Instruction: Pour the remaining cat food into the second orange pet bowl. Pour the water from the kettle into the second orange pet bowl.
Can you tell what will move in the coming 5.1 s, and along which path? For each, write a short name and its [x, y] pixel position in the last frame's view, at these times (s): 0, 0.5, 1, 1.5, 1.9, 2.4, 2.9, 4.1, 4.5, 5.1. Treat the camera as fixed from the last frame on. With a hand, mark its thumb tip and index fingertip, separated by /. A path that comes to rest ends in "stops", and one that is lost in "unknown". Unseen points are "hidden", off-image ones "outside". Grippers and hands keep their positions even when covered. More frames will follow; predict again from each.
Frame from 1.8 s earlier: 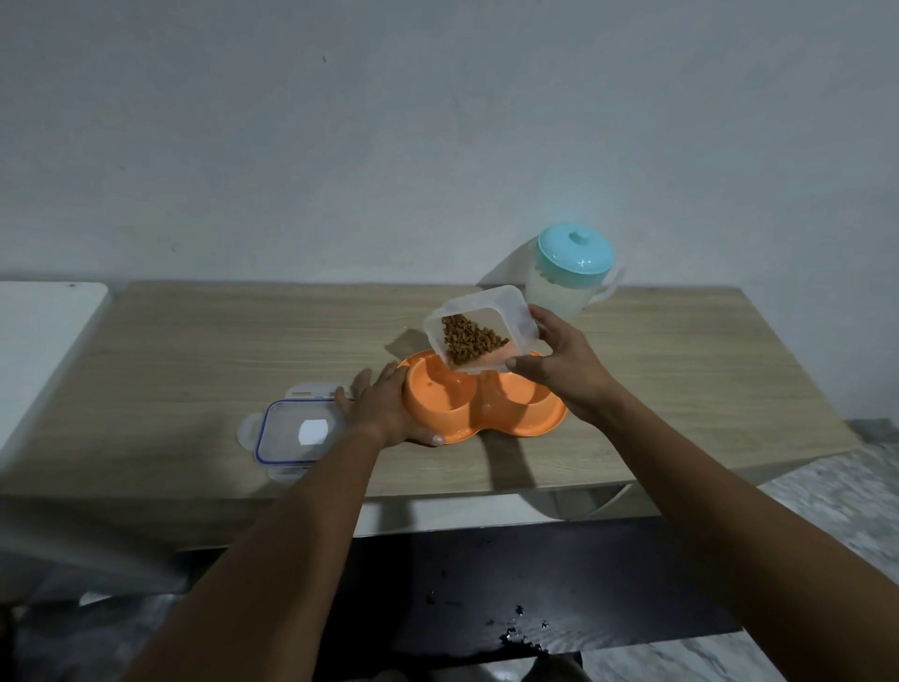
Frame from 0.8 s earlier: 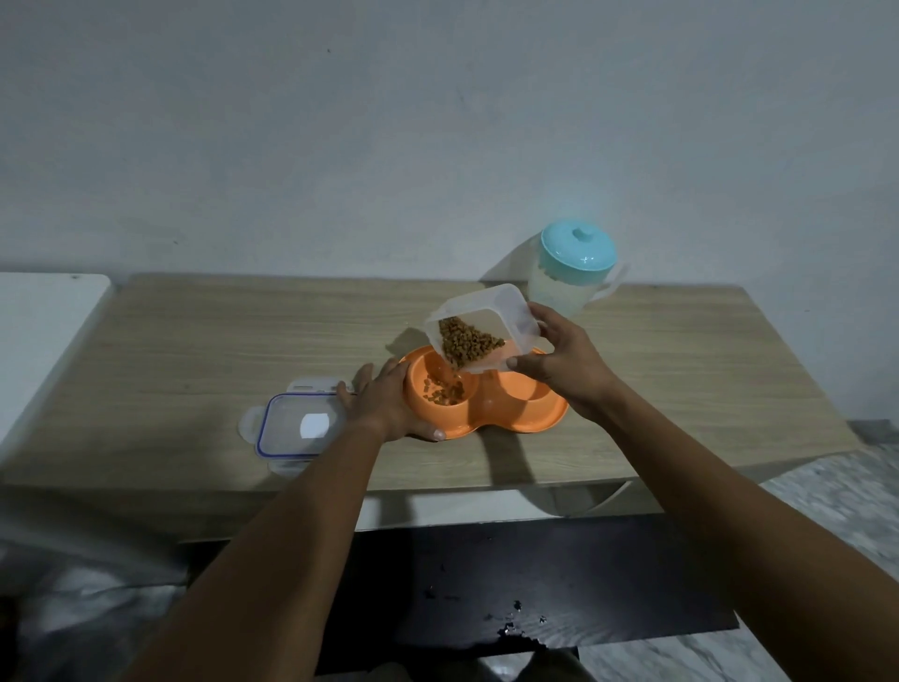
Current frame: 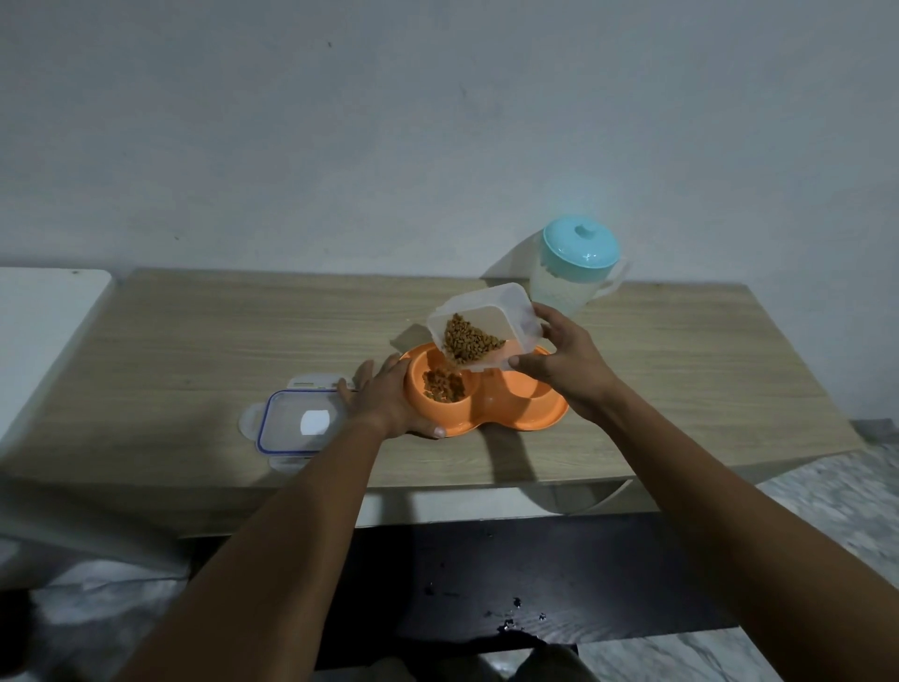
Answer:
clear plastic food box: [485, 328] [484, 301] [428, 303] stops
orange double pet bowl: [486, 391] [486, 391] [486, 391] [484, 384] [524, 390] [535, 390] stops
clear water pitcher with turquoise lid: [576, 264] [576, 264] [576, 264] [576, 264] [576, 264] [576, 265] [586, 275] [674, 374] [676, 387] [684, 383]
left hand: [447, 435]/[418, 357] [448, 436]/[416, 354] [445, 432]/[413, 350] [463, 424]/[415, 346] [519, 425]/[468, 342] [521, 425]/[471, 348] stops
right hand: [511, 367]/[519, 311] [509, 324]/[512, 310] [459, 313]/[458, 311] [517, 350]/[515, 335] [592, 368]/[580, 350] [632, 236]/[626, 260] [619, 248]/[619, 263] [709, 329]/[705, 357] [709, 341]/[708, 370] [724, 341]/[721, 372]

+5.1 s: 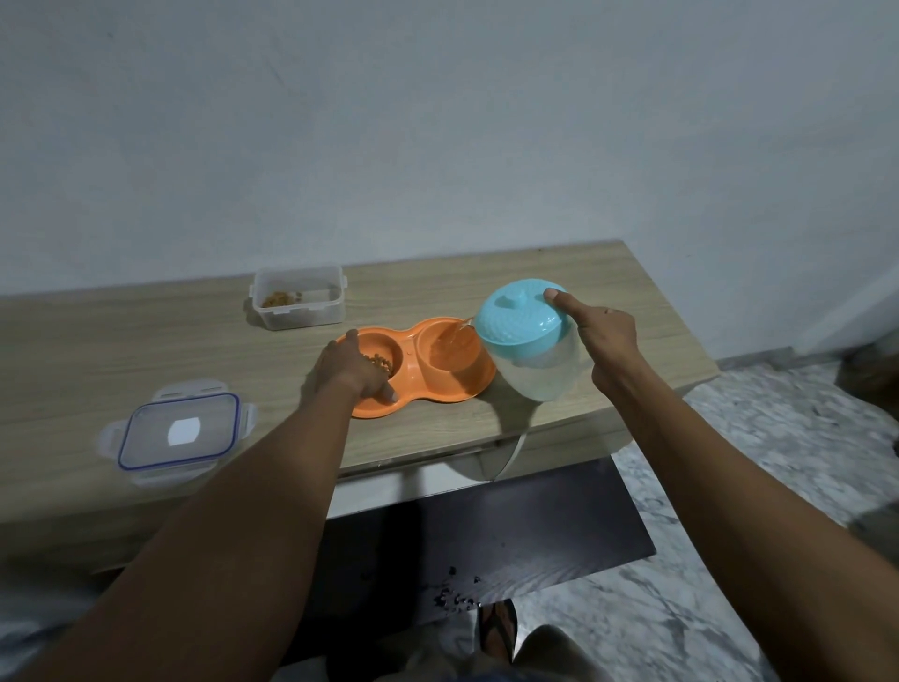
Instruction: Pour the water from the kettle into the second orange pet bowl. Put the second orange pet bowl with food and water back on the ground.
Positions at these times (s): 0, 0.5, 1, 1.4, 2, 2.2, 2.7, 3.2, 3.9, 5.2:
orange double pet bowl: [414, 364] [415, 364] [416, 364] [416, 364] [417, 365] [418, 365] [418, 364] [417, 361] [414, 364] [875, 310]
clear water pitcher with turquoise lid: [530, 337] [531, 330] [531, 327] [532, 327] [533, 309] [514, 280] [445, 249] [432, 249] stops
left hand: [396, 401]/[350, 331] [396, 401]/[349, 330] [395, 402]/[348, 331] [395, 401]/[349, 329] [396, 403]/[350, 330] [396, 404]/[351, 330] [397, 400]/[351, 335] [396, 399]/[349, 330] [348, 360]/[335, 349] [822, 289]/[783, 269]
right hand: [549, 293]/[564, 323] [549, 284]/[565, 306] [549, 279]/[566, 301] [549, 279]/[573, 307] [564, 270]/[563, 287] [546, 242]/[540, 253] [467, 220]/[468, 231] [470, 265]/[483, 280] [479, 346]/[481, 358] outside

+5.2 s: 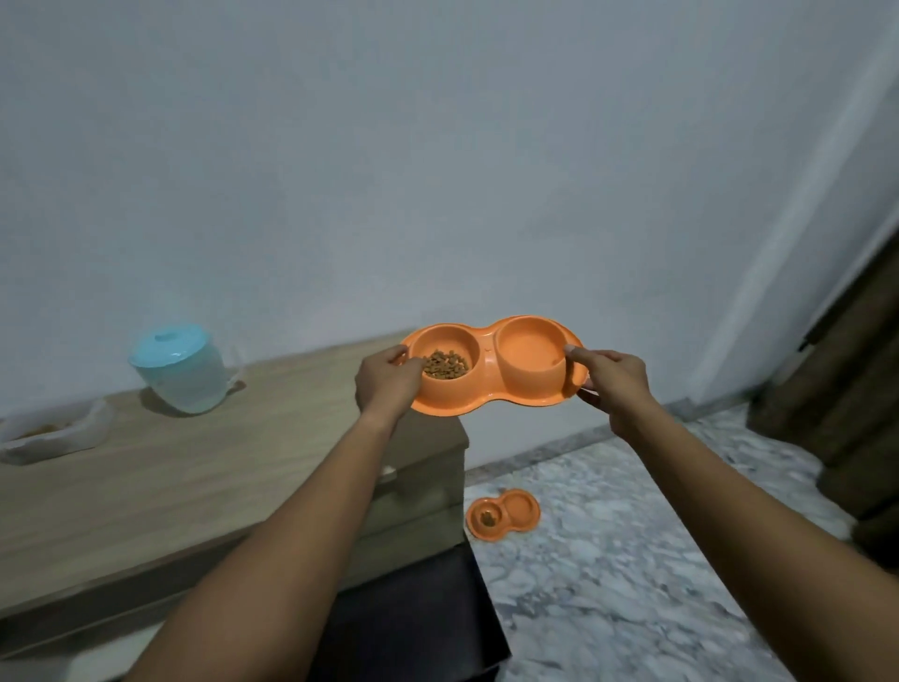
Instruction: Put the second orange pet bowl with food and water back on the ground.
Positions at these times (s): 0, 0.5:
orange double pet bowl: [492, 364] [615, 365]
left hand: [420, 355]/[408, 341] [562, 353]/[543, 343]
right hand: [566, 348]/[573, 358] [686, 359]/[684, 368]

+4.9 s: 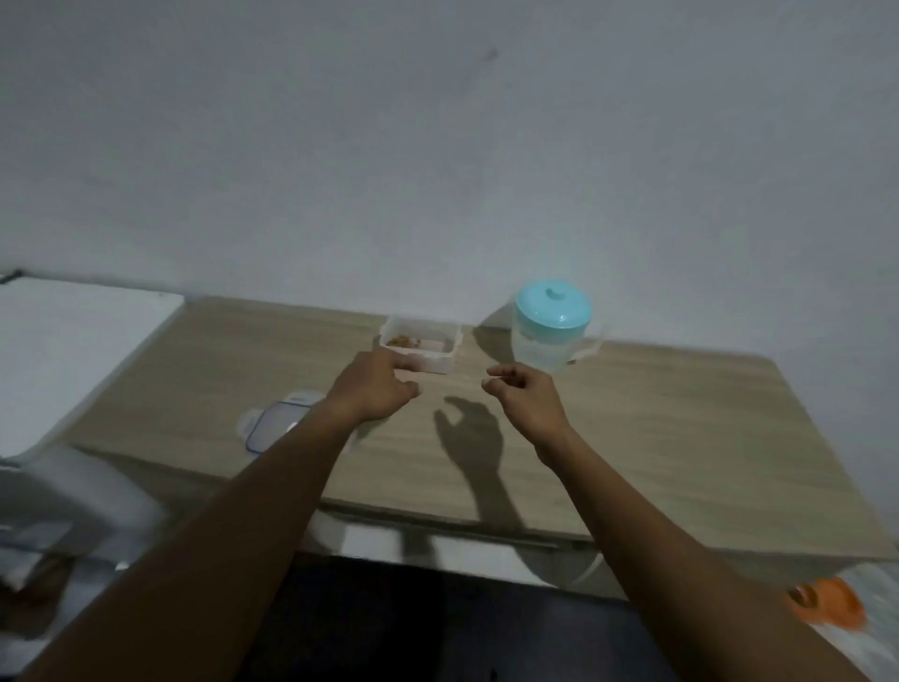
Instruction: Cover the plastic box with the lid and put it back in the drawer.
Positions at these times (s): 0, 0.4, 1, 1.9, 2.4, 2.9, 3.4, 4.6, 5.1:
clear plastic food box: [420, 345] [420, 345] [420, 345] [413, 347] [415, 349] [414, 348] [408, 348] [437, 393] [405, 533]
clear snap lid with blue rim: [281, 425] [300, 435] [369, 342] [418, 343] [421, 345] [420, 343] [415, 344] [446, 373] [408, 500]
left hand: [421, 387]/[422, 368] [255, 409]/[258, 386] [301, 329]/[304, 321] [376, 334]/[367, 323] [380, 332]/[375, 333] [386, 332]/[374, 299] [385, 364]/[387, 307] [396, 424]/[379, 376] [353, 603]/[338, 548]
right hand: [484, 384]/[485, 375] [339, 421]/[351, 424] [400, 349]/[393, 340] [442, 341]/[454, 331] [437, 333]/[447, 337] [424, 334]/[449, 312] [413, 373]/[430, 315] [427, 429]/[475, 386] [415, 595]/[451, 513]

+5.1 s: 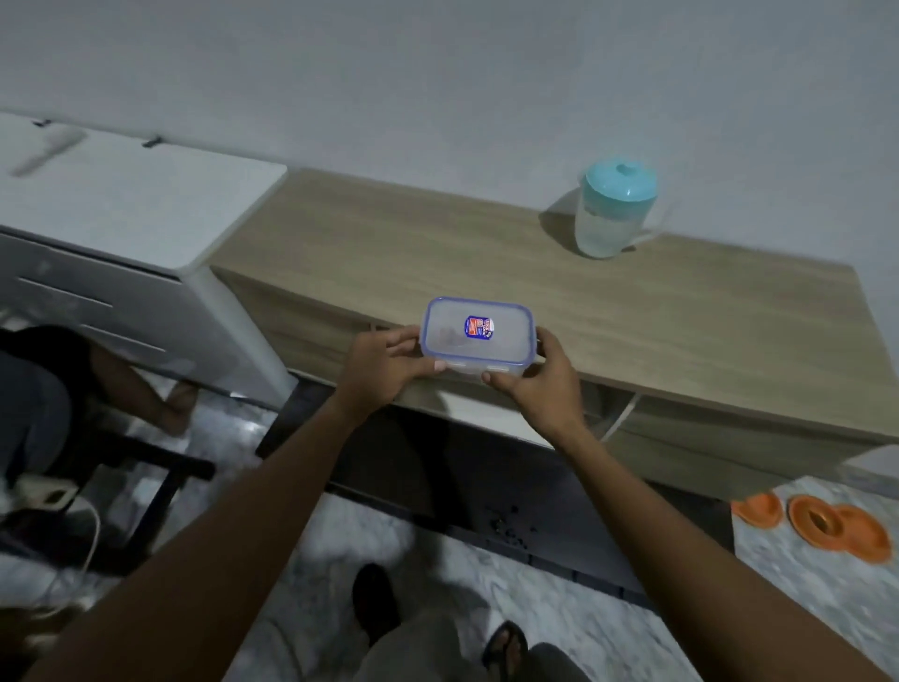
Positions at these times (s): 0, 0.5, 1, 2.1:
clear plastic food box: [478, 345] [426, 397] [400, 384] [424, 372]
clear snap lid with blue rim: [479, 330] [427, 388] [401, 380] [425, 369]
left hand: [439, 374]/[427, 343] [390, 419]/[385, 390] [360, 397]/[364, 370] [404, 363]/[398, 367]
right hand: [484, 379]/[517, 331] [437, 433]/[467, 389] [402, 422]/[436, 390] [434, 379]/[449, 386]

